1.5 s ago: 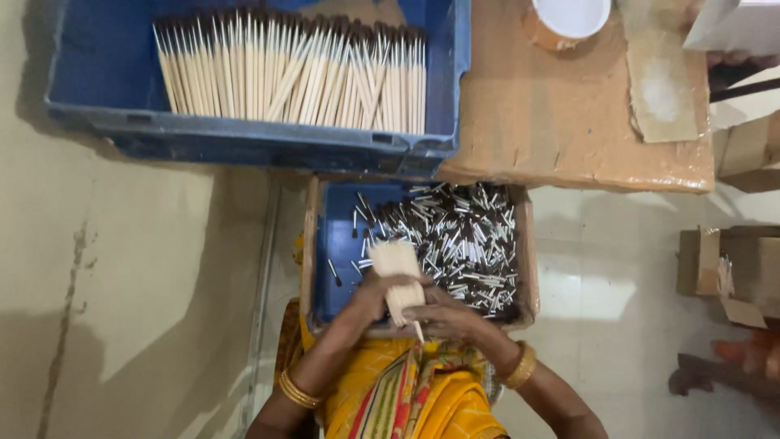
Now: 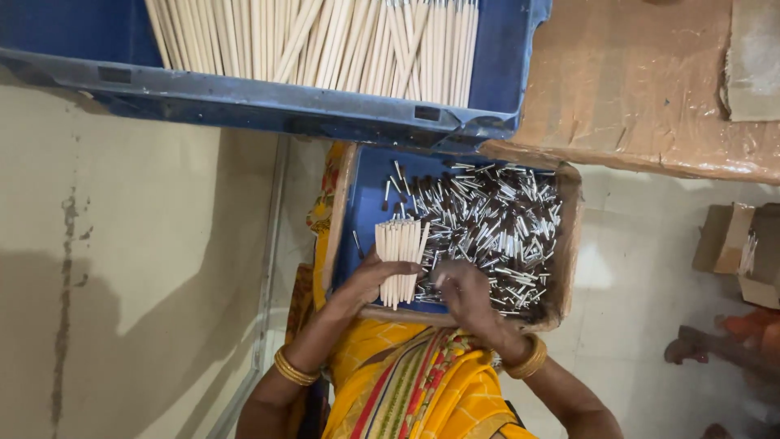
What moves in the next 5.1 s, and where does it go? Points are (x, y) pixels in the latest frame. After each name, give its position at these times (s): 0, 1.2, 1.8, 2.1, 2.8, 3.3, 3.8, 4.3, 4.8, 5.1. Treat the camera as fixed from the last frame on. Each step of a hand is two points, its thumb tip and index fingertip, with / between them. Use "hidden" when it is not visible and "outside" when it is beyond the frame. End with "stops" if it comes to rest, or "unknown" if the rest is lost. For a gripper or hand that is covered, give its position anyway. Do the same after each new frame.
bundle of wooden brush handles: (400, 259) (422, 261) (409, 263) (401, 261) (407, 263) (406, 260) (411, 265) (410, 267) (421, 266) (420, 265)
left hand: (414, 268)/(415, 243) (430, 271)/(432, 247) (423, 273)/(422, 253) (416, 267)/(419, 249) (414, 266)/(418, 249) (413, 259)/(416, 241) (427, 272)/(423, 247) (419, 264)/(420, 245) (423, 277)/(422, 257) (424, 273)/(425, 255)
right hand: (436, 276)/(435, 266) (439, 255)/(434, 245) (439, 252)/(438, 262) (433, 278)/(431, 266) (434, 287)/(415, 272) (429, 283)/(425, 267) (456, 262)/(451, 258) (438, 294)/(424, 278) (444, 265)/(441, 267) (444, 273)/(445, 274)

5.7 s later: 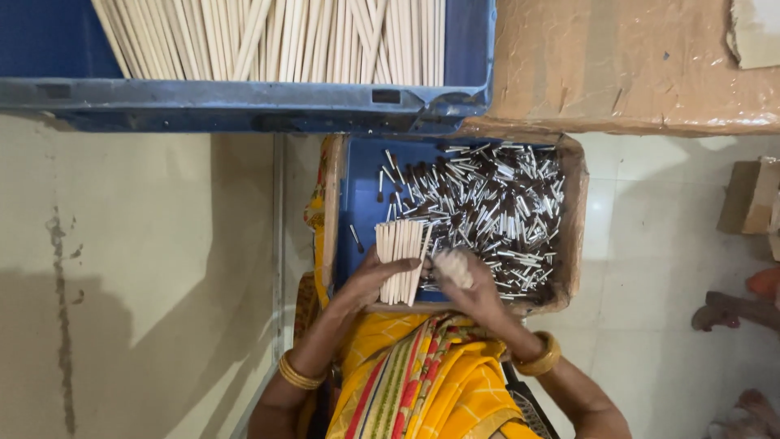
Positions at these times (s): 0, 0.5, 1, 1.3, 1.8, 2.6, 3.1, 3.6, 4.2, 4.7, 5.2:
bundle of wooden brush handles: (409, 261) (407, 264) (414, 256) (418, 256) (406, 264) (413, 266) (422, 257) (415, 267) (425, 249) (435, 258) (409, 270)
left hand: (416, 264)/(416, 244) (412, 260)/(409, 243) (418, 258)/(418, 246) (418, 264)/(419, 258) (405, 268)/(413, 244) (415, 272)/(424, 235) (422, 278)/(432, 233) (409, 275)/(410, 252) (422, 269)/(423, 236) stops
right hand: (438, 281)/(436, 266) (438, 288)/(415, 272) (440, 255)/(442, 245) (449, 250)/(447, 245) (438, 297)/(416, 267) (426, 280)/(432, 258) (431, 258)/(434, 247) (433, 287)/(433, 256) (425, 258)/(432, 234) (439, 276)/(442, 259) (436, 310)/(410, 268)

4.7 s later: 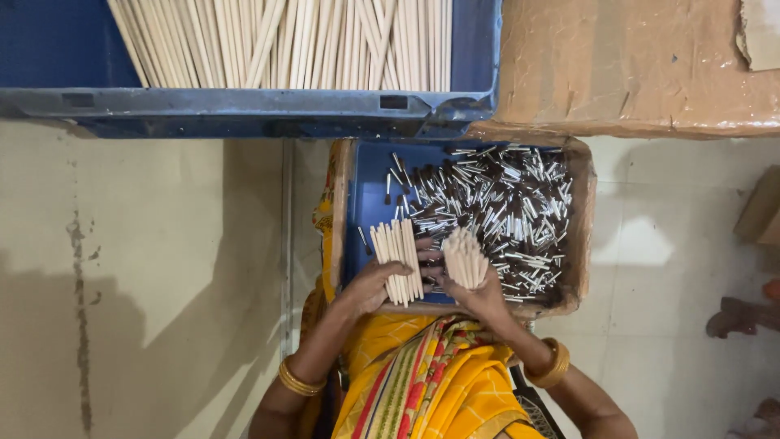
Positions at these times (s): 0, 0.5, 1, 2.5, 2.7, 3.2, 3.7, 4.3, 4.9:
bundle of wooden brush handles: (439, 260) (412, 271) (422, 282) (439, 247) (429, 249) (432, 246) (454, 248) (447, 271) (684, 65)
left hand: (412, 271)/(431, 244) (409, 276)/(431, 240) (416, 270)/(429, 239) (416, 270)/(423, 240) (416, 271)/(425, 247) (409, 265)/(414, 231) (399, 263)/(420, 238) (421, 242)/(437, 225) (696, 147)/outside
right hand: (442, 277)/(446, 261) (439, 312)/(414, 269) (438, 274)/(427, 261) (427, 258)/(428, 234) (413, 264)/(420, 238) (420, 262)/(425, 239) (430, 270)/(434, 247) (420, 279)/(433, 248) (575, 99)/(599, 53)

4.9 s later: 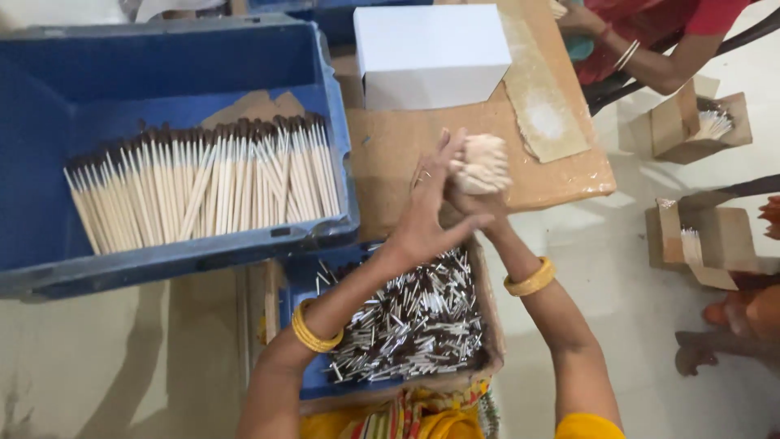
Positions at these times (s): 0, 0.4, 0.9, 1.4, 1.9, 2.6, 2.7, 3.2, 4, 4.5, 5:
bundle of wooden brush handles: (480, 165) (464, 167) (447, 149) (503, 224) (517, 160) (521, 167) (522, 165) (549, 94) (461, 63) (460, 64) (510, 43)
white cardboard box: (431, 54) (431, 54) (431, 54) (431, 54) (424, 61) (457, 95) (450, 95) (382, 65) (366, 87) (379, 86) (394, 79)
left hand: (489, 221)/(453, 132) (488, 191)/(467, 153) (477, 157)/(458, 110) (513, 223)/(526, 200) (435, 44)/(401, 18) (481, 168)/(416, 98) (467, 165)/(402, 100) (373, 134)/(356, 126) (352, 158)/(351, 148) (361, 148)/(362, 137) (380, 122)/(345, 110)
right hand: (440, 193)/(439, 162) (441, 189)/(449, 141) (436, 203)/(442, 149) (471, 301)/(470, 284) (493, 151)/(506, 150) (494, 155)/(509, 153) (497, 152)/(512, 150) (561, 60)/(570, 65) (436, 54)/(447, 52) (432, 57)/(442, 57) (520, 6)/(521, 9)

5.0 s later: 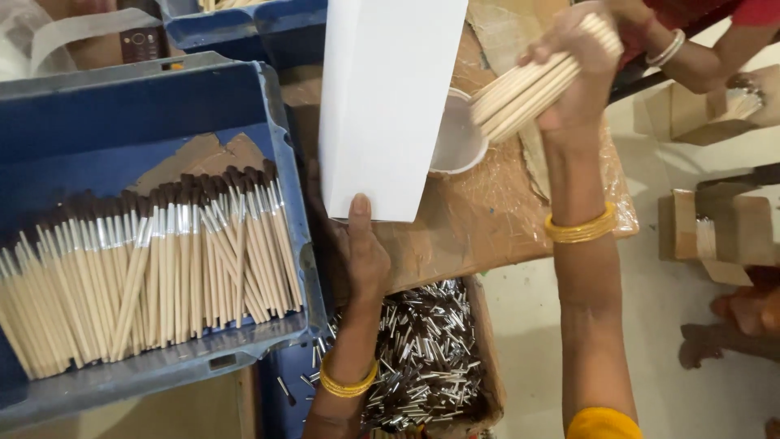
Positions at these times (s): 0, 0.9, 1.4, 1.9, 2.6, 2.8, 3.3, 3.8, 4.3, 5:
bundle of wooden brush handles: (542, 80) (602, 107) (585, 61) (656, 237) (326, 380) (263, 412) (319, 405) (314, 391) (306, 394) (313, 402)
white cardboard box: (388, 98) (434, 116) stops
left hand: (358, 200)/(318, 167) (567, 229)/(595, 205) (564, 243)/(559, 190) (558, 266)/(551, 244) (347, 387)/(359, 376) (292, 409)/(283, 389) (334, 418)/(334, 391) (334, 409)/(332, 382) (329, 408)/(323, 377) (332, 425)/(331, 394)
right hand: (561, 31)/(563, 36) (583, 85)/(603, 80) (592, 23)/(609, 20) (684, 213)/(700, 207) (350, 422)/outside (329, 390)/(318, 372) (384, 329)/(378, 312) (304, 316)/(305, 296) (364, 324)/(367, 317) (363, 338)/(358, 343)

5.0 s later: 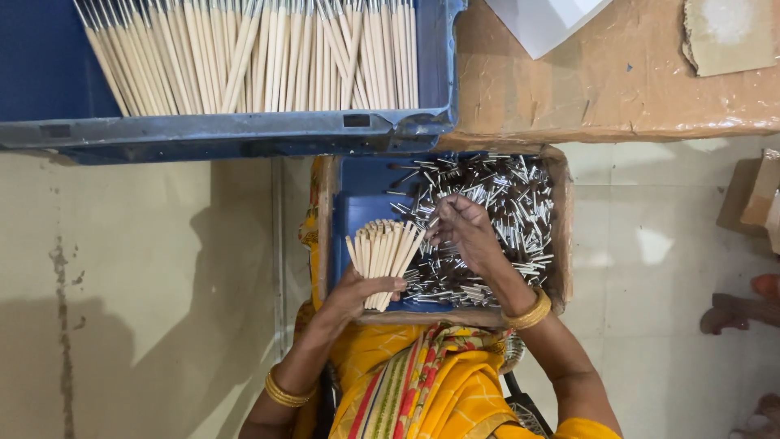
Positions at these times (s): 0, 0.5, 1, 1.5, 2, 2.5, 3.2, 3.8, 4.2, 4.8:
bundle of wooden brush handles: (383, 259) (392, 253) (338, 242) (352, 246) (395, 256) (364, 259) (379, 250) (336, 247) (359, 248) (360, 241)
left hand: (400, 281)/(399, 257) (405, 282)/(400, 253) (371, 251)/(356, 234) (378, 259)/(377, 244) (388, 266)/(385, 242) (382, 276)/(373, 264) (392, 269)/(381, 252) (367, 257)/(361, 243) (387, 267)/(385, 250) (389, 255)/(387, 241)
right hand: (443, 207)/(435, 212) (428, 225)/(428, 231) (390, 207)/(390, 189) (419, 189)/(414, 193) (408, 201)/(408, 207) (398, 214)/(395, 202) (407, 215)/(405, 218) (394, 195)/(393, 191) (418, 204)/(415, 210) (422, 206)/(417, 210)

